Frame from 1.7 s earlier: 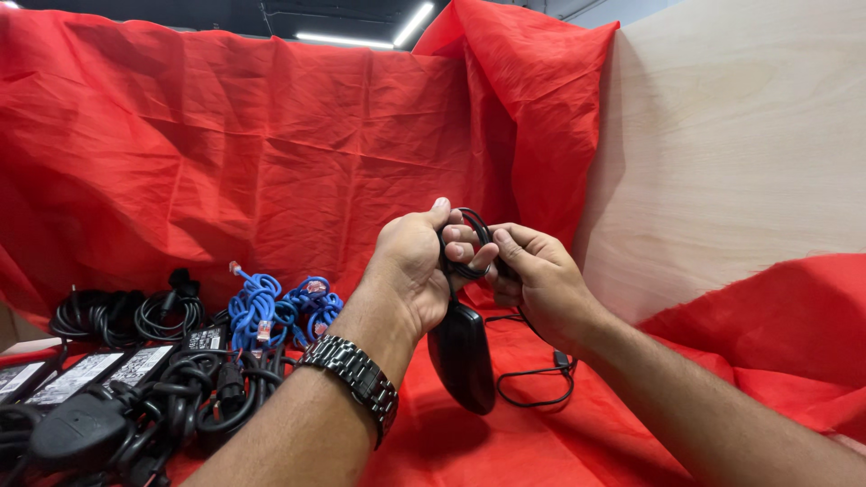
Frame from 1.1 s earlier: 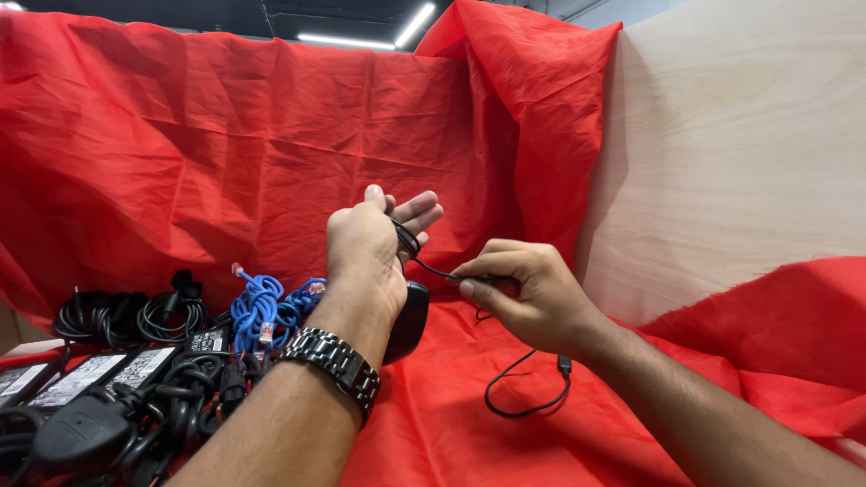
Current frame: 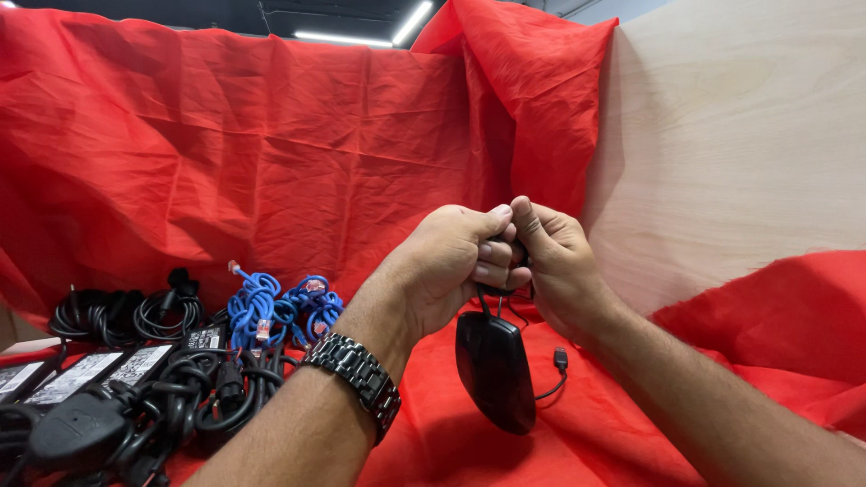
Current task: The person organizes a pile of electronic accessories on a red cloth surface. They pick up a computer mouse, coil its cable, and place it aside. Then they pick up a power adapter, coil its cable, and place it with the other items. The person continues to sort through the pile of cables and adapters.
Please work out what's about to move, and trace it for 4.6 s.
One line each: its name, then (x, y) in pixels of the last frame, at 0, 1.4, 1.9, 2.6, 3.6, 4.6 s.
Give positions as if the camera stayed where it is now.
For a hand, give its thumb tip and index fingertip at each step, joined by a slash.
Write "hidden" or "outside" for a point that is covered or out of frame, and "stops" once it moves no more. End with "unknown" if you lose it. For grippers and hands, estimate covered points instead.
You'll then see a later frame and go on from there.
black wired computer mouse: (495, 371) (436, 348) (447, 353) (460, 358) (420, 339) (486, 369)
left hand: (505, 202)/(509, 236) (440, 197)/(459, 229) (478, 225)/(460, 266) (493, 230)/(501, 261) (426, 198)/(441, 222) (516, 216)/(514, 250)
right hand: (525, 199)/(509, 235) (471, 276)/(466, 274) (487, 253)/(485, 244) (505, 226)/(492, 231) (458, 294)/(458, 293) (530, 208)/(518, 222)

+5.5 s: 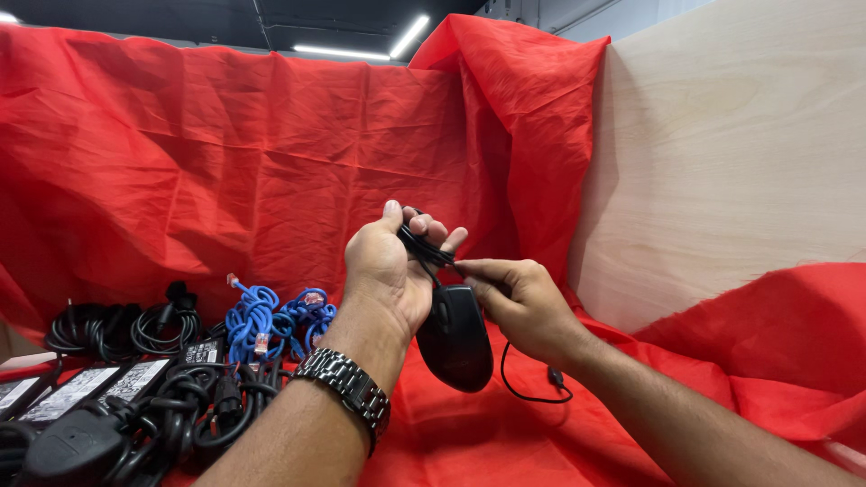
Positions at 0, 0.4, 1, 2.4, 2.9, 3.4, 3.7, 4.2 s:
black wired computer mouse: (455, 338) (430, 349) (435, 360) (455, 353) (460, 362) (434, 345) (421, 343) (453, 364)
left hand: (387, 201)/(409, 210) (390, 207)/(415, 220) (465, 226)/(470, 268) (453, 200)/(472, 221) (441, 205)/(462, 226) (406, 196)/(432, 212) (391, 190)/(409, 208) (446, 200)/(460, 227)
right hand: (471, 281)/(451, 267) (458, 311)/(446, 295) (486, 246)/(478, 247) (489, 258)/(467, 248) (486, 260)/(470, 255) (468, 282)/(450, 270) (488, 265)/(475, 252) (517, 240)/(510, 237)

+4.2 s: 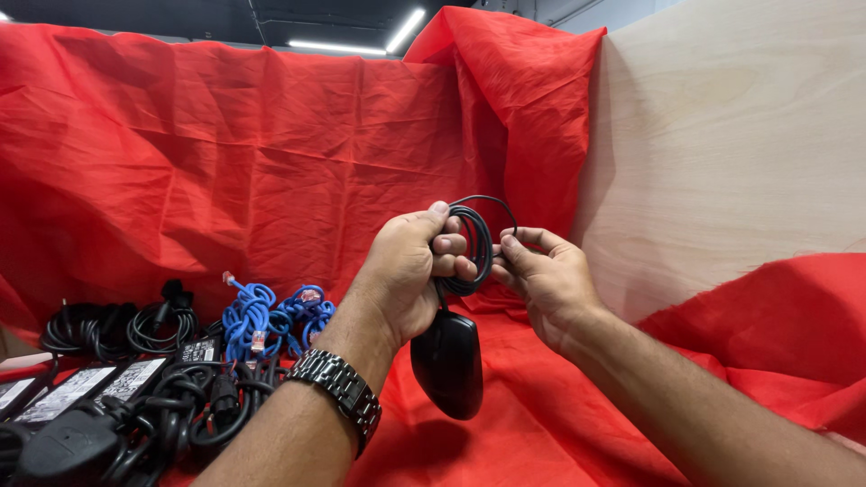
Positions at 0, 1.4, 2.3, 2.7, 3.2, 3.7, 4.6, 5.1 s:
black wired computer mouse: (448, 363) (415, 353) (447, 336) (439, 349) (432, 352) (409, 337) (442, 348) (443, 359)
left hand: (438, 198)/(451, 225) (409, 192)/(425, 219) (414, 177)/(428, 197) (431, 190)/(447, 219) (432, 198)/(446, 230) (374, 188)/(398, 208) (405, 193)/(422, 209) (421, 204)/(440, 228)
right hand: (511, 236)/(504, 234) (453, 293)/(441, 261) (492, 247)/(493, 240) (493, 251)/(488, 242) (493, 259)/(465, 249) (458, 277)/(445, 267) (475, 258)/(446, 271) (488, 260)/(464, 234)

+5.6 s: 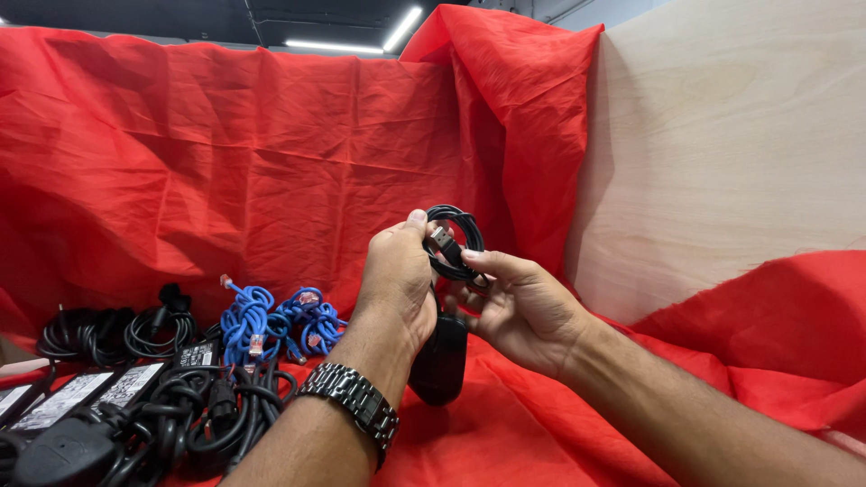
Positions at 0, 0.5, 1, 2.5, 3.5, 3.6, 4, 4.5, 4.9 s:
black wired computer mouse: (438, 360) (439, 360) (435, 357) (429, 369) (416, 374) (404, 370) (399, 369) (401, 370) (418, 374)
left hand: (416, 207)/(434, 227) (418, 211)/(438, 230) (441, 207)/(472, 231) (445, 280)/(447, 267) (429, 264)/(427, 271) (425, 259)/(417, 271) (432, 258)/(410, 262) (414, 245)/(405, 278) (417, 248)/(407, 282)
right hand: (469, 252)/(455, 253) (449, 278)/(451, 240) (467, 248)/(459, 231) (473, 212)/(466, 211) (443, 254)/(428, 247) (435, 264)/(422, 250) (439, 282)/(420, 266) (438, 269)/(424, 264) (445, 275)/(435, 252)

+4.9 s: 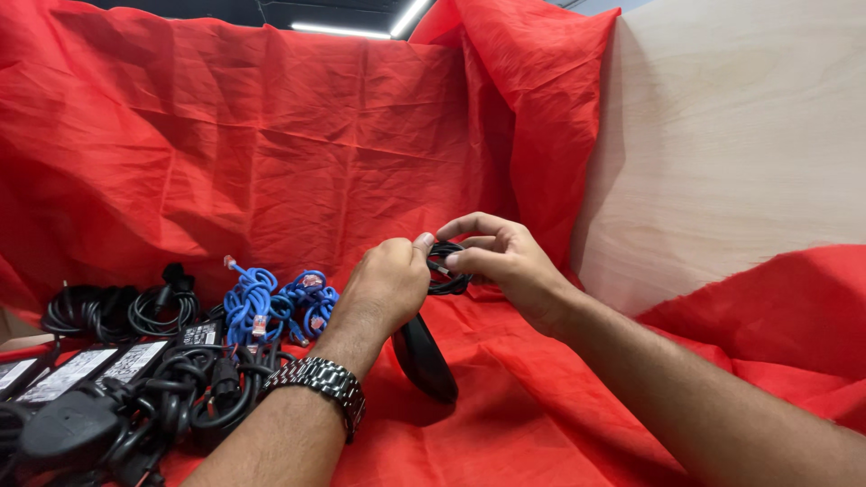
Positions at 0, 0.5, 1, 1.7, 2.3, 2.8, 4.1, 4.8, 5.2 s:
black wired computer mouse: (424, 358) (444, 356) (444, 351) (435, 360) (426, 370) (431, 376) (455, 338) (401, 289) (246, 267)
left hand: (424, 233)/(412, 267) (445, 231)/(435, 270) (445, 232)/(442, 271) (428, 231)/(445, 268) (438, 231)/(448, 275) (476, 283)/(458, 294) (477, 255)/(474, 261) (401, 266)/(404, 270) (246, 233)/(249, 229)
right hand: (453, 259)/(443, 237) (461, 266)/(447, 243) (471, 273)/(449, 241) (461, 268)/(441, 242) (461, 261)/(448, 236) (470, 238)/(451, 254) (484, 253)/(467, 241) (451, 259)/(435, 249) (305, 253)/(305, 245)

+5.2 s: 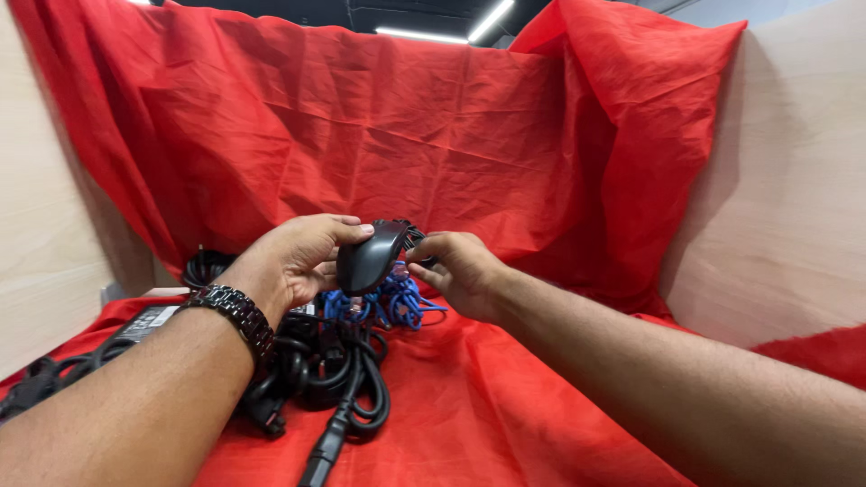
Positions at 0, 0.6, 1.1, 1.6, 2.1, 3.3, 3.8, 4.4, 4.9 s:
black wired computer mouse: (371, 257) (238, 284) (178, 323) (188, 331) (199, 329) (217, 320) stops
left hand: (367, 226)/(365, 222) (250, 273)/(246, 263) (194, 302)/(187, 300) (211, 311)/(165, 293) (219, 313)/(177, 302) (393, 276)/(382, 269) (464, 303)/(453, 288) (519, 332)/(511, 317) (544, 340)/(536, 319)
right hand: (413, 251)/(412, 243) (292, 280)/(305, 256) (253, 315)/(274, 284) (263, 312)/(252, 308) (234, 323)/(259, 300) (406, 284)/(412, 250) (463, 300)/(459, 271) (522, 319)/(515, 296) (544, 317)/(536, 297)

